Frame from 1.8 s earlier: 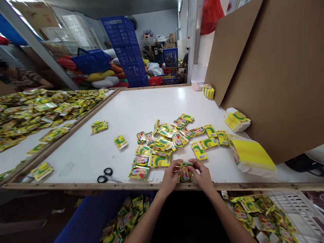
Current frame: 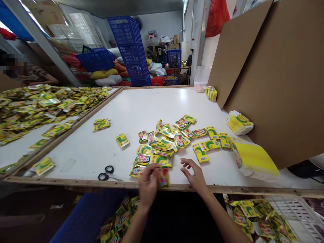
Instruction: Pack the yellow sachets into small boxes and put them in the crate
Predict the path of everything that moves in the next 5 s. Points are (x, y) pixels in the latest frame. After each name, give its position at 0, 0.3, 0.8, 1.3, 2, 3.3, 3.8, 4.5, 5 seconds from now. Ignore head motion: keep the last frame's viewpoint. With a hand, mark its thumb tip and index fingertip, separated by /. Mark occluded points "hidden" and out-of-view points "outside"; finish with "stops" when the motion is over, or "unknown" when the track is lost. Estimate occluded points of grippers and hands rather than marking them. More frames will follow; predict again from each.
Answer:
yellow-green sachet box: (161, 161) (158, 163) (184, 166) (184, 173) (185, 174) (142, 185) hidden hidden hidden
yellow-green sachet box: (181, 141) (181, 141) (181, 141) (181, 141) (181, 141) (180, 141) (179, 151) (177, 156) (179, 167)
left hand: (157, 170)/(160, 167) (129, 175)/(129, 169) (181, 168)/(176, 157) (183, 169)/(181, 161) (184, 165)/(185, 163) (140, 176)/(141, 172) (175, 160)/(170, 152) (175, 158)/(167, 150) (174, 168)/(170, 159)
right hand: (181, 168)/(179, 162) (160, 169)/(160, 158) (186, 167)/(189, 158) (188, 165)/(187, 165) (187, 165)/(184, 162) (182, 145)/(185, 141) (184, 157)/(185, 153) (187, 162)/(185, 156) (187, 164)/(187, 158)

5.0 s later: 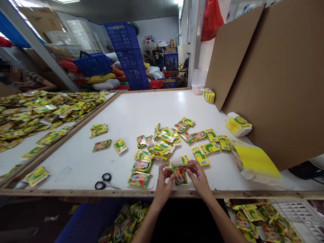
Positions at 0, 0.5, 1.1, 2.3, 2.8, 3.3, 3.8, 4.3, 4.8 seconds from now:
yellow-green sachet box: (179, 173) (189, 179) (191, 181) stops
left hand: (174, 174)/(170, 165) (188, 177)/(190, 170) (189, 173)/(191, 171) (189, 169)/(190, 168) (189, 170)/(191, 170) (189, 172)/(190, 170) (192, 174)/(186, 165) (191, 174)/(186, 167) (191, 174)/(189, 171)
right hand: (187, 169)/(187, 163) (194, 173)/(190, 170) (194, 171)/(191, 169) (194, 172)/(192, 169) (193, 173)/(192, 171) (193, 173)/(190, 170) (188, 169)/(187, 171) (190, 168)/(188, 172) (192, 174)/(189, 174)

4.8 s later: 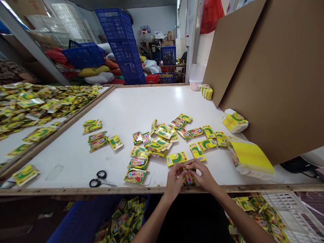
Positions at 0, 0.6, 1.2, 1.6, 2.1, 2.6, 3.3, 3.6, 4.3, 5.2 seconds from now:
yellow-green sachet box: (189, 178) (190, 175) (190, 175) (190, 175) (172, 181) hidden hidden hidden hidden hidden
left hand: (188, 171)/(186, 168) (191, 172)/(185, 162) (192, 175)/(184, 165) (180, 169)/(177, 168) (163, 179)/(165, 178) (158, 181)/(165, 177) (167, 186)/(170, 179) (171, 200)/(174, 197) (171, 199)/(175, 198) (148, 176)/(154, 181)
right hand: (189, 171)/(186, 171) (191, 169)/(190, 165) (191, 170)/(190, 164) (192, 170)/(191, 164) (173, 179)/(172, 172) (168, 179)/(162, 179) (181, 170)/(182, 181) (182, 171)/(187, 184) (184, 175)/(190, 192) (184, 171)/(189, 191)

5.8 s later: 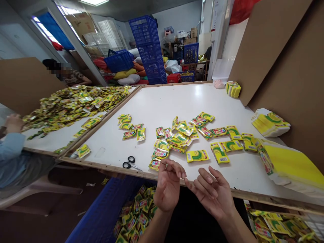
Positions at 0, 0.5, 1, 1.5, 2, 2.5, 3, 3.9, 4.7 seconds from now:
yellow-green sachet box: (197, 156) (197, 156) (197, 156) (197, 156) (204, 163) (201, 167) (200, 169) (200, 169) hidden
left hand: (165, 180)/(172, 167) (183, 178)/(172, 171) (189, 182)/(195, 181) (194, 171)/(197, 170) (204, 161)/(204, 161) (201, 167)/(197, 158) (198, 161)/(199, 158) (200, 163)/(200, 161) (156, 166)/(154, 160)
right hand: (208, 165)/(214, 184) (212, 180)/(210, 200) (207, 181)/(206, 196) (195, 183)/(192, 192) (213, 169)/(214, 166) (205, 163)/(204, 158) (202, 160)/(200, 159) (203, 162)/(201, 163) (186, 146)/(181, 142)

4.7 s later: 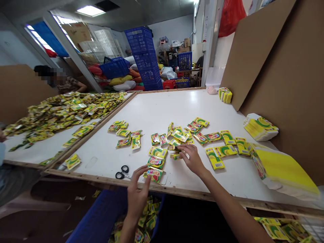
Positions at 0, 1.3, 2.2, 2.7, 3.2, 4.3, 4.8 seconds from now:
yellow-green sachet box: (177, 148) (185, 165) (195, 177) (195, 178) (194, 178) hidden hidden
yellow-green sachet box: (177, 156) (198, 178) (206, 159) stops
yellow-green sachet box: (154, 174) (154, 174) (154, 174) (154, 174) (154, 174) (194, 171) (194, 177)
left hand: (151, 176)/(149, 169) (182, 163)/(178, 154) (193, 170)/(194, 165) (194, 168)/(195, 167) (194, 171)/(195, 170) (194, 175)/(189, 164) (193, 172)/(194, 164)
right hand: (181, 153)/(176, 149) (198, 177)/(198, 168) (199, 168)/(196, 166) (197, 167)/(195, 167) (198, 172)/(195, 170) (198, 170)/(201, 163) (200, 168)/(198, 166)

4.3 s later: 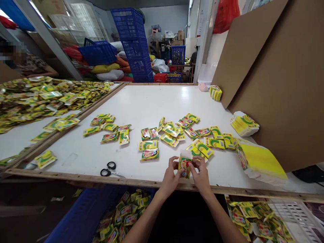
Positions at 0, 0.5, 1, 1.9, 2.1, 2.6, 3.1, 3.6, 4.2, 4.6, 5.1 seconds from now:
yellow-green sachet box: (150, 155) (150, 155) (150, 155) (150, 155) (150, 155) (181, 167) (187, 171) (190, 172) (189, 170) (171, 171) hidden
left hand: (185, 170)/(180, 159) (184, 166)/(185, 159) (184, 163)/(185, 161) (139, 166)/(139, 164) (147, 160)/(143, 159) (176, 164)/(176, 160) (184, 165)/(184, 162) (184, 166)/(186, 164) (185, 166)/(186, 164) (162, 167)/(164, 166) (150, 151)/(150, 142)
right hand: (189, 165)/(192, 158) (190, 163)/(189, 161) (189, 162)/(187, 160) (190, 166)/(187, 165) (188, 166)/(186, 165) (184, 167)/(185, 160) (190, 164)/(186, 163) (189, 166)/(186, 164) (189, 165)/(186, 164) (191, 166)/(188, 160) (188, 167)/(185, 166)

